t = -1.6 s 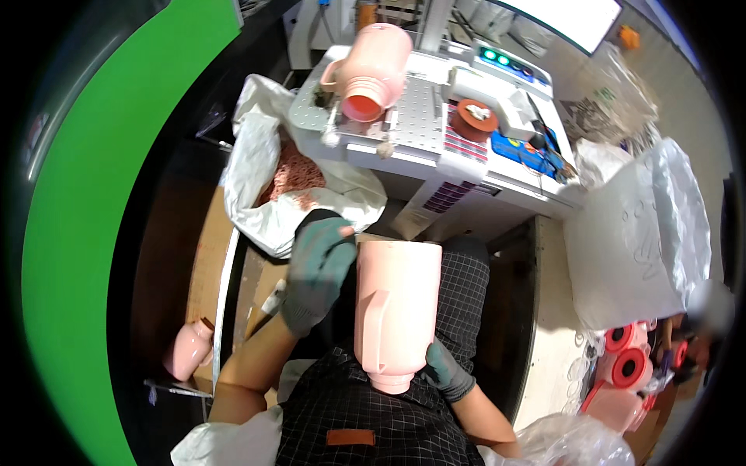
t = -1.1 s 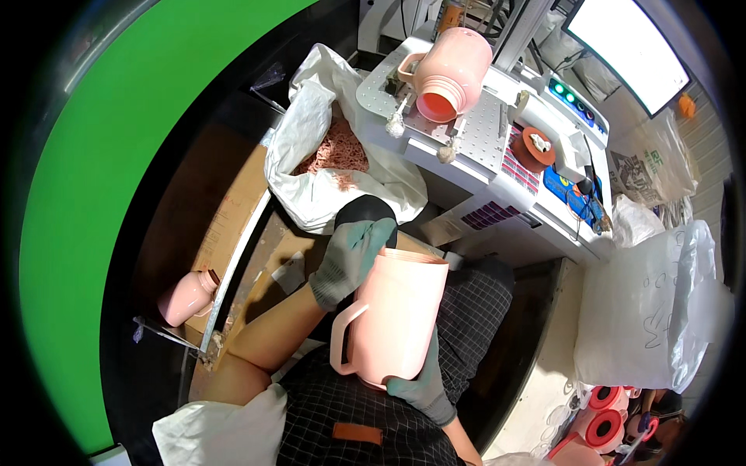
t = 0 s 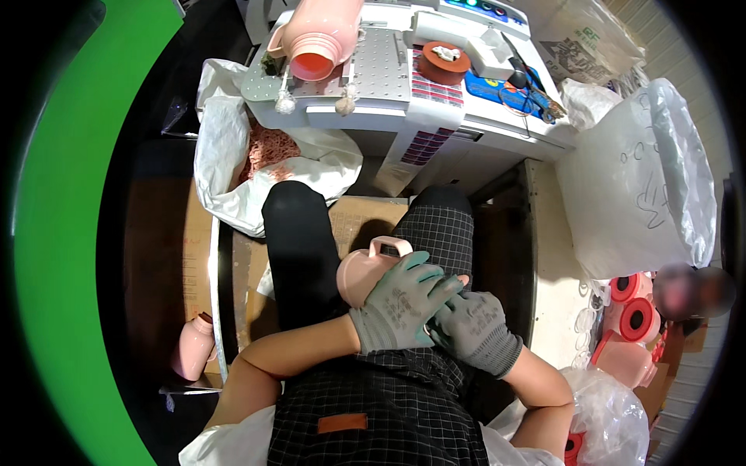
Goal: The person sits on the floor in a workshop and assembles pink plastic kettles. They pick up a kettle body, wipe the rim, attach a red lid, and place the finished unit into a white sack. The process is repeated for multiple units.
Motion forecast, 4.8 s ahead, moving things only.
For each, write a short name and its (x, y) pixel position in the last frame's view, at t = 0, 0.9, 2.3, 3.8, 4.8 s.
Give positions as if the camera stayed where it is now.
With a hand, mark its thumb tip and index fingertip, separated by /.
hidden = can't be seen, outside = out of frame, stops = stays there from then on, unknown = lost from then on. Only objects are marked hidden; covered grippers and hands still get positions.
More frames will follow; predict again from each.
pink kettle body: (375, 275) (400, 276) (402, 274) (402, 261) (400, 285)
white sealing ring: hidden hidden (572, 310) (407, 245) hidden
left hand: (434, 331)/(464, 280) (399, 285)/(410, 228) (409, 275)/(414, 223) (394, 291)/(399, 262) (402, 283)/(416, 255)
right hand: (435, 327)/(438, 315) (524, 282)/(526, 280) (559, 315)/(572, 308) (390, 299)/(407, 279) (386, 302)/(404, 291)

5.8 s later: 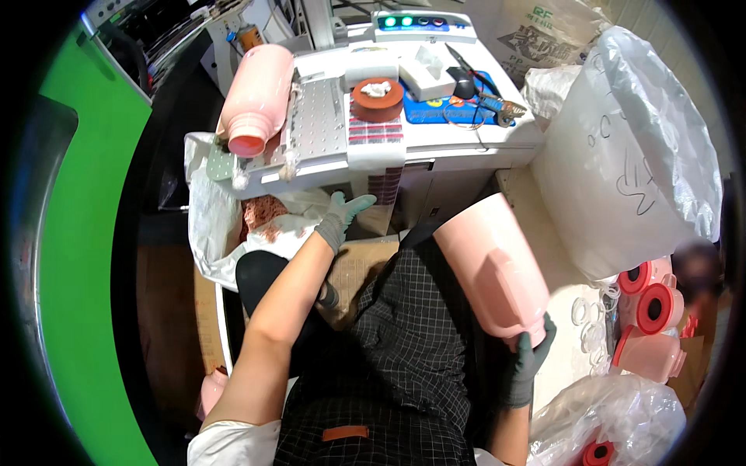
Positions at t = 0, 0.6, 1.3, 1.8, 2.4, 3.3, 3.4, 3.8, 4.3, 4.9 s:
pink kettle body: (494, 270) (476, 284) (467, 289) (464, 294) (490, 278) (247, 92) (249, 91) (261, 99) stops
pink kettle body: (256, 98) (256, 98) (256, 98) (256, 98) (256, 98) (289, 344) (289, 344) (322, 336) (349, 319) (346, 322)
small label sticker: hidden (365, 177) (356, 208) (437, 263) (506, 229) hidden hidden hidden hidden hidden
left hand: (369, 202)/(348, 193) (380, 184)/(362, 156) (367, 217)/(363, 209) (426, 260)/(431, 258) (319, 214)/(287, 182) (304, 344)/(274, 299) (302, 345)/(273, 300) (280, 324)/(278, 270) (328, 289)/(334, 241) (322, 286)/(328, 243)
right hand: (521, 333)/(534, 313) (458, 356)/(523, 311) (444, 358)/(512, 320) (440, 356)/(503, 323) (496, 352)/(537, 303) (262, 155)/(233, 110) (262, 154)/(234, 110) (298, 246)/(296, 199) outside outside

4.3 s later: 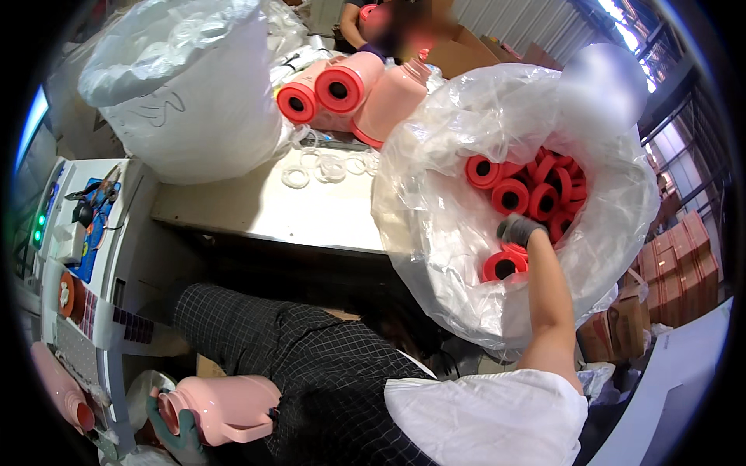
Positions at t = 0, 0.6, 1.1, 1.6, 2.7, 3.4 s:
pink kettle body: (221, 409) (224, 411) (195, 388) (193, 403) (261, 168) hidden
red round lid: hidden (516, 244) (177, 289) (180, 349) (258, 241) hidden
left hand: (179, 421)/(151, 399) (189, 422)/(159, 403) (195, 439)/(186, 431) (208, 428)/(198, 426) (241, 436)/(171, 436) outside
right hand: (490, 229)/(485, 228) (513, 251)/(500, 250) (190, 293)/(173, 266) (215, 371)/(175, 342) (265, 199)/(245, 208) (188, 452)/(186, 454)

